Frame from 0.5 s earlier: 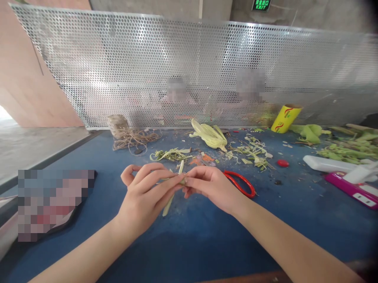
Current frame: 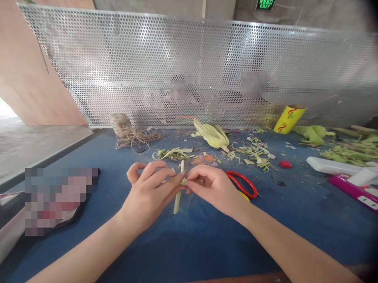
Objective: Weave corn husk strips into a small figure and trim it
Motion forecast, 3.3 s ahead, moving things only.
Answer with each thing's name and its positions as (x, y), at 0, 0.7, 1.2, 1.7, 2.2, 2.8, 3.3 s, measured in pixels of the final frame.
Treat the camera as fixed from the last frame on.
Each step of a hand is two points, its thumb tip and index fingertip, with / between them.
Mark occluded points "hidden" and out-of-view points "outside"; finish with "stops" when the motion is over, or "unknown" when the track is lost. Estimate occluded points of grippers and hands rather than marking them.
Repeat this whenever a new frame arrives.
left hand: (180, 184)/(186, 176) (177, 182)/(186, 178) (178, 180)/(184, 179) (171, 165)/(178, 168) (181, 174)/(188, 177) (187, 182)/(192, 184) (188, 182)/(187, 182)
right hand: (187, 183)/(188, 187) (185, 183)/(185, 186) (184, 187)/(185, 186) (188, 185)/(186, 184) (182, 193)/(182, 167) (185, 191)/(184, 179) (186, 187)/(184, 180)

